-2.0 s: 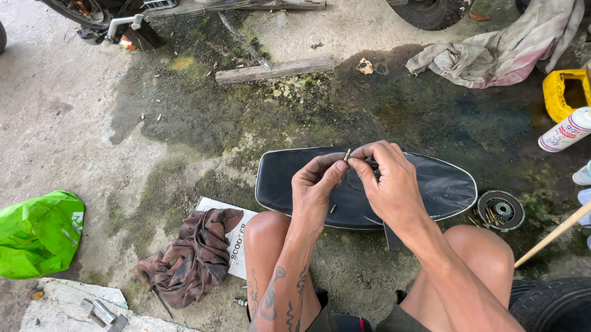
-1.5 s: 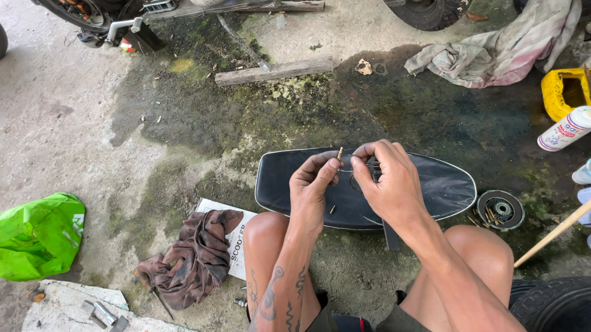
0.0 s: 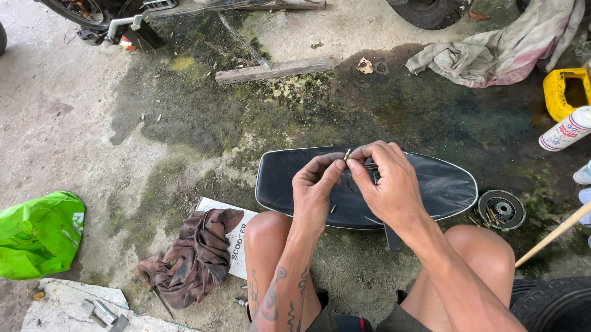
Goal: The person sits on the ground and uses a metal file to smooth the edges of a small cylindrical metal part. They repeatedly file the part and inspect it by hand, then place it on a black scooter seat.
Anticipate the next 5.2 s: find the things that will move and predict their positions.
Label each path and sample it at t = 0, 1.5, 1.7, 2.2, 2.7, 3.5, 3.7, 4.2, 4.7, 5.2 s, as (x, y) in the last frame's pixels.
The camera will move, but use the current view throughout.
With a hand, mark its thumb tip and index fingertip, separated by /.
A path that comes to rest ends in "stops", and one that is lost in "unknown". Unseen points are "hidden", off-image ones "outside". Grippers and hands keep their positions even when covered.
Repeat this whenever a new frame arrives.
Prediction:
small brass cylindrical jet: (347, 154) (345, 155) (347, 155) (339, 156) (342, 159) (346, 155) (345, 156) (345, 155) (341, 155) (332, 153)
coil of thin steel cable: (368, 173) (367, 174) (367, 174) (383, 185) (373, 175) (376, 173) (377, 173) (376, 170) (366, 176) (367, 187)
left hand: (344, 161)/(344, 153) (341, 160)/(342, 153) (344, 161)/(343, 153) (340, 162)/(341, 152) (349, 163)/(350, 159) (348, 161)/(347, 152) (344, 161)/(343, 154) (346, 160)/(344, 151) (342, 163)/(342, 148) (331, 160)/(332, 148)
right hand: (351, 159)/(353, 159) (354, 157)/(356, 160) (353, 159)/(354, 160) (368, 169)/(363, 166) (359, 161)/(354, 162) (355, 161)/(358, 160) (356, 160)/(357, 159) (357, 159)/(357, 157) (360, 158)/(356, 150) (365, 170)/(357, 170)

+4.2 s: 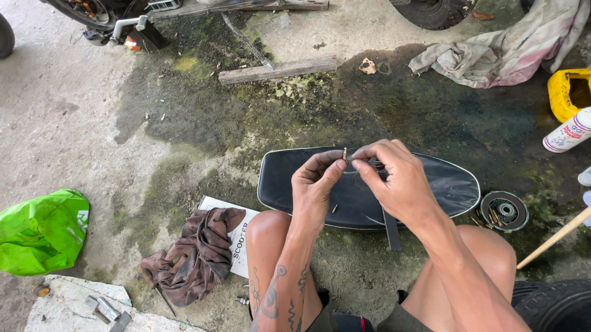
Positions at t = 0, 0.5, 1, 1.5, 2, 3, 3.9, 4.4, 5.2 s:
small brass cylindrical jet: (344, 154) (340, 154) (331, 152) (324, 152) (346, 155) (345, 156) (361, 161) (364, 158) (373, 167)
coil of thin steel cable: (374, 169) (364, 175) (365, 186) (372, 164) (368, 176) (367, 178) (358, 216) (358, 216) hidden
wooden-handled wire brush: (391, 225) (391, 225) (391, 225) (391, 225) (391, 225) (391, 225) (389, 195) (416, 170) (365, 150)
left hand: (345, 159)/(343, 151) (341, 162)/(342, 147) (331, 159)/(331, 147) (327, 154)/(328, 147) (348, 162)/(349, 152) (344, 163)/(345, 155) (358, 168)/(362, 162) (357, 164)/(366, 157) (364, 166)/(370, 169)
right hand: (356, 158)/(356, 156) (359, 158)/(356, 149) (364, 169)/(356, 169) (368, 162)/(358, 159) (354, 163)/(355, 163) (371, 155)/(370, 154) (396, 218)/(413, 216) (441, 150)/(429, 191) (386, 171)/(385, 185)

